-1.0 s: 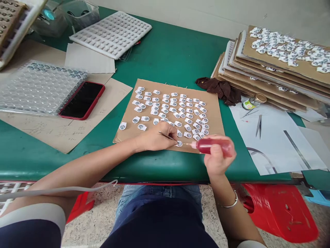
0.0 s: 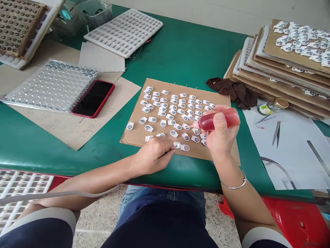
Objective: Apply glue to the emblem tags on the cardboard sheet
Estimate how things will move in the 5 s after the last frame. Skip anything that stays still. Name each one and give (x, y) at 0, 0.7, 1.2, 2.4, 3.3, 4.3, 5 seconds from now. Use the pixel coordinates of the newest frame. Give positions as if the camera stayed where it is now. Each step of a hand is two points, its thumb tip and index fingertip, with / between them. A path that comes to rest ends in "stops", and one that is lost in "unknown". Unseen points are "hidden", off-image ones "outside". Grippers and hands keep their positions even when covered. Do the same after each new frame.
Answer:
red glue squeeze bottle: (218, 120) (190, 131) (189, 132) (192, 129) (214, 148) (202, 150) (202, 154)
metal tweezers: (165, 154) (172, 175) (172, 175) (172, 176) (167, 152) (165, 158) (165, 154)
left hand: (171, 150)/(173, 154) (177, 162)/(174, 168) (177, 162)/(174, 168) (178, 161)/(174, 167) (171, 149)/(171, 155) stops
right hand: (218, 113)/(215, 107) (177, 132)/(184, 131) (175, 133)/(183, 131) (180, 129)/(187, 126) (205, 146)/(213, 136) (192, 150)/(200, 144) (192, 153)/(200, 148)

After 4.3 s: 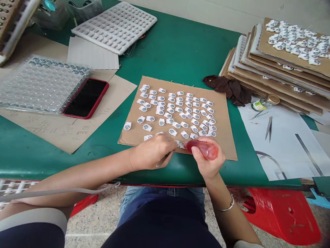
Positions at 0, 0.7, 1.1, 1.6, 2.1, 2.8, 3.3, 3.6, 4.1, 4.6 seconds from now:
red glue squeeze bottle: (202, 147) (202, 151) (203, 150) (208, 153) (203, 151) (203, 151) (200, 152) (200, 152) (199, 152) (240, 129)
metal tweezers: (166, 157) (166, 153) (165, 152) (165, 150) (165, 150) (163, 146) (162, 143) (162, 143) (162, 143) (159, 129)
left hand: (171, 150)/(170, 156) (171, 149)/(171, 155) (169, 149)/(172, 154) (169, 148)/(173, 153) (169, 149)/(172, 153) (170, 146)/(170, 151) (169, 146)/(172, 149) (169, 146)/(172, 149) (168, 145)/(172, 149) (170, 134)/(172, 135)
right hand: (192, 148)/(200, 142) (192, 150)/(200, 145) (193, 149)/(201, 144) (200, 150)/(206, 145) (194, 149)/(200, 144) (193, 150)/(200, 145) (191, 150)/(197, 145) (190, 152)/(197, 145) (190, 151)/(196, 144) (245, 125)/(235, 118)

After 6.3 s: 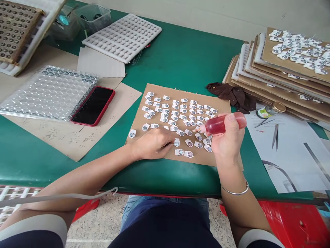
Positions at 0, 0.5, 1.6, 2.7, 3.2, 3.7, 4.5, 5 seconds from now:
red glue squeeze bottle: (223, 124) (224, 125) (203, 129) (191, 132) (191, 131) (193, 130) (195, 130) (194, 133)
metal tweezers: (165, 146) hidden (166, 167) (168, 172) (168, 173) (168, 172) (167, 170) (165, 165)
right hand: (228, 115)/(222, 120) (229, 116)/(223, 119) (198, 125)/(200, 125) (182, 130)/(188, 128) (182, 129)/(189, 127) (183, 128)/(190, 127) (184, 129)/(192, 128) (182, 132)/(189, 130)

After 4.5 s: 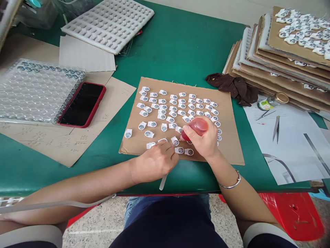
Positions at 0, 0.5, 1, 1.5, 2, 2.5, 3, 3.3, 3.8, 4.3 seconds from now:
red glue squeeze bottle: (195, 128) (194, 131) (200, 140) (202, 150) (201, 150) (200, 151) (198, 151) (198, 150) (197, 150) (195, 149)
metal tweezers: (167, 171) (165, 166) (167, 134) (163, 134) stops
left hand: (172, 155)/(169, 162) (171, 154)/(168, 161) (172, 144)/(171, 146) (171, 144)/(170, 143) stops
right hand: (183, 127)/(191, 125) (181, 131)/(189, 128) (188, 141)/(195, 134) (193, 149)/(200, 143) (192, 147)/(199, 142) (191, 149)/(198, 143) (189, 149)/(196, 143) (189, 149)/(196, 143) (187, 150)/(195, 143) (186, 149)/(193, 142)

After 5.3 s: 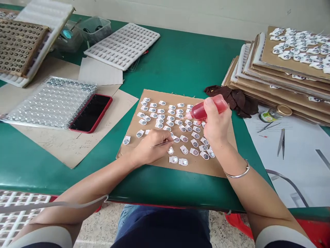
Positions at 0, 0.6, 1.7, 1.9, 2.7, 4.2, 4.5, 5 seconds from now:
red glue squeeze bottle: (208, 108) (208, 107) (188, 128) (188, 128) (188, 128) (191, 126) (193, 127) (192, 130)
metal tweezers: (163, 143) (164, 145) (174, 169) (173, 169) (174, 170) (173, 167) (172, 167) (170, 162)
left hand: (171, 143)/(172, 147) (171, 144)/(173, 148) (177, 154)/(175, 158) (177, 154)/(175, 158) (176, 153)/(175, 158) (176, 152)/(174, 158) (175, 152)/(174, 156) (173, 151)/(172, 156)
right hand: (207, 101)/(203, 106) (207, 100)/(204, 103) (180, 128)/(184, 126) (180, 128)/(184, 126) (181, 127)/(184, 125) (183, 124)/(188, 123) (183, 125)/(190, 124) (180, 131)/(188, 127)

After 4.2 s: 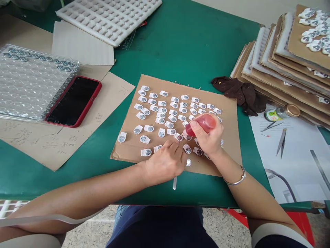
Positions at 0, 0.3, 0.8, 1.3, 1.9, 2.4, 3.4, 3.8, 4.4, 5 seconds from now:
red glue squeeze bottle: (201, 125) (202, 126) (201, 130) (215, 142) (208, 142) (207, 143) (205, 143) (204, 143) (206, 142) (242, 100)
metal tweezers: (176, 169) (176, 169) (174, 163) (169, 140) (166, 136) (165, 136) (165, 136) (165, 136) (164, 135) (156, 133)
left hand: (180, 153)/(177, 159) (179, 152)/(178, 157) (176, 151)/(176, 157) (176, 142)/(177, 146) (175, 142)/(177, 143) (174, 142)/(177, 143) (173, 142)/(177, 144) (174, 142)/(178, 143) (175, 142)/(177, 143) (167, 135)/(167, 137)
right hand: (191, 123)/(196, 121) (191, 124)/(198, 122) (188, 131)/(196, 126) (204, 139)/(217, 127) (198, 139)/(204, 135) (196, 141)/(203, 136) (196, 142)/(202, 136) (194, 142)/(201, 136) (199, 140)/(203, 135) (244, 89)/(242, 87)

